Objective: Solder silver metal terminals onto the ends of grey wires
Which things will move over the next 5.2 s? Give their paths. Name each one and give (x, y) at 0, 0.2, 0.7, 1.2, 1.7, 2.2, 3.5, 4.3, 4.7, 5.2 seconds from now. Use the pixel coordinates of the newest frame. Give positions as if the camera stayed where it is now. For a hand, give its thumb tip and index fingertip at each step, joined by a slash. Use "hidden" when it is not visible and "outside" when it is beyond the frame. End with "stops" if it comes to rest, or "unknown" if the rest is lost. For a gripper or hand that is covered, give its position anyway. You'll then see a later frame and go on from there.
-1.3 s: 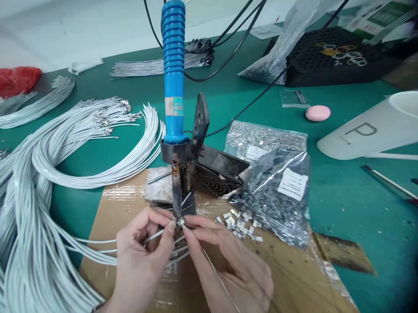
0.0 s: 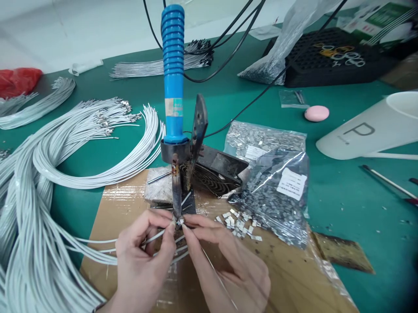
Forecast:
thin silver solder wire: (219, 277) (219, 278) (233, 272) (238, 295) (246, 308) (252, 311) (272, 298) outside (253, 311) outside
grey wire with terminal: (154, 237) (153, 237) (156, 250) (156, 268) (157, 275) (161, 268) hidden hidden hidden hidden
grey wire: (104, 242) (104, 242) (104, 242) (104, 242) (104, 242) (142, 236) (172, 265) (175, 276) (176, 281) (167, 286)
small silver terminal: hidden hidden hidden hidden hidden hidden (218, 238) (190, 267) (191, 275) (193, 281)
left hand: (171, 223)/(172, 233) (172, 222)/(172, 232) (173, 231)/(174, 243) (174, 249)/(172, 260) (176, 256)/(173, 268) (153, 235)/(151, 230) (184, 256)/(175, 264) (189, 263)/(180, 276) (190, 266)/(180, 278) (197, 270)/(180, 288)
right hand: (191, 229)/(186, 238) (190, 229)/(187, 241) (206, 225)/(201, 230) (195, 239)/(197, 264) (196, 245)/(201, 275) (203, 244)/(204, 270) (221, 238)/(219, 236) (190, 262)/(181, 260) (189, 265)/(184, 265) (189, 276)/(185, 280)

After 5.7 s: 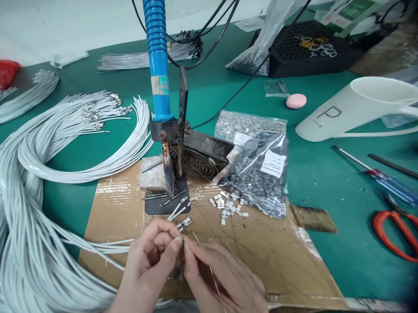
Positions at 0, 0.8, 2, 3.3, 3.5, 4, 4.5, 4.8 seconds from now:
thin silver solder wire: (214, 280) (219, 265) (239, 255) (205, 224) (201, 228) (210, 244) (209, 240) (209, 238)
grey wire: (167, 250) (160, 239) (161, 245) (159, 233) (158, 229) (155, 218) (155, 215) (153, 213)
small silver terminal: (183, 240) (181, 232) (183, 235) (179, 223) (178, 221) (177, 209) (177, 206) (176, 204)
left hand: (188, 234)/(180, 247) (184, 221)/(176, 233) (187, 236)/(177, 241) (180, 228)/(173, 232) (178, 224)/(172, 230) (175, 215)/(170, 221) (174, 212)/(169, 219) (172, 211)/(168, 215)
right hand: (193, 245)/(180, 245) (186, 233)/(179, 232) (195, 229)/(192, 230) (215, 220)/(210, 235) (206, 221)/(208, 239) (193, 219)/(196, 235) (190, 215)/(192, 228) (191, 213)/(191, 225)

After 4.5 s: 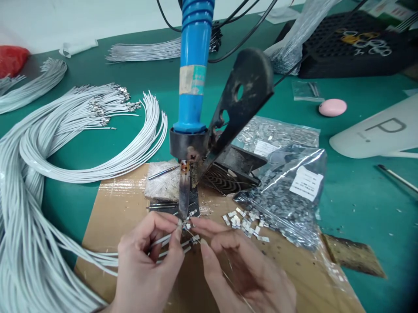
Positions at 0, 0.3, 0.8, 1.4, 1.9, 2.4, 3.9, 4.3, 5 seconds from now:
thin silver solder wire: (229, 279) (228, 276) (227, 267) (228, 270) (228, 271) (228, 273) (231, 278) stops
grey wire: (162, 240) (160, 237) (158, 232) stops
left hand: (183, 232)/(177, 239) (181, 230)/(177, 235) (181, 229)/(176, 233) (179, 227)/(174, 230) (178, 224)/(173, 229) (178, 226)/(173, 230) (181, 229)/(174, 233) stops
right hand: (203, 239)/(207, 260) (203, 236)/(205, 255) (199, 232)/(204, 253) (202, 231)/(206, 253) (201, 230)/(207, 253) (201, 231)/(206, 256) (200, 230)/(202, 253) (199, 230)/(201, 253) (196, 232)/(199, 250)

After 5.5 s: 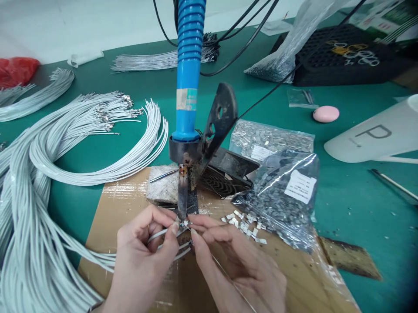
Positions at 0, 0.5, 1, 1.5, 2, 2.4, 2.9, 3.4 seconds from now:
left hand: (180, 232)/(177, 235) (180, 229)/(174, 233) (182, 229)/(175, 234) (181, 229)/(175, 234) (182, 229)/(174, 234) (181, 229)/(175, 233) (182, 227)/(175, 232) (176, 222)/(174, 229)

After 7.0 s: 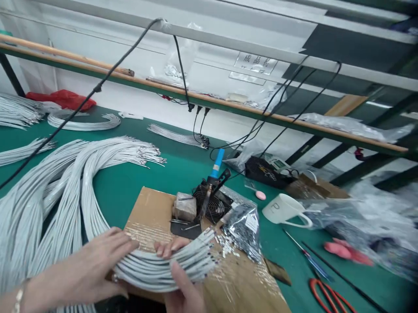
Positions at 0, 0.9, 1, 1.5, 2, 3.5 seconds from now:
bundle of grey wires: (134, 265) (144, 239) (145, 241) (142, 239) (145, 237) (156, 245)
left hand: (128, 279)/(144, 246) (182, 285)/(170, 249) (184, 279)/(170, 250) (182, 252)/(172, 248) (173, 258)/(176, 241) unknown
right hand: (172, 261)/(174, 251) (228, 270)/(213, 255) (226, 281)/(211, 261) (255, 297)/(236, 265) (308, 304)/(297, 305) outside

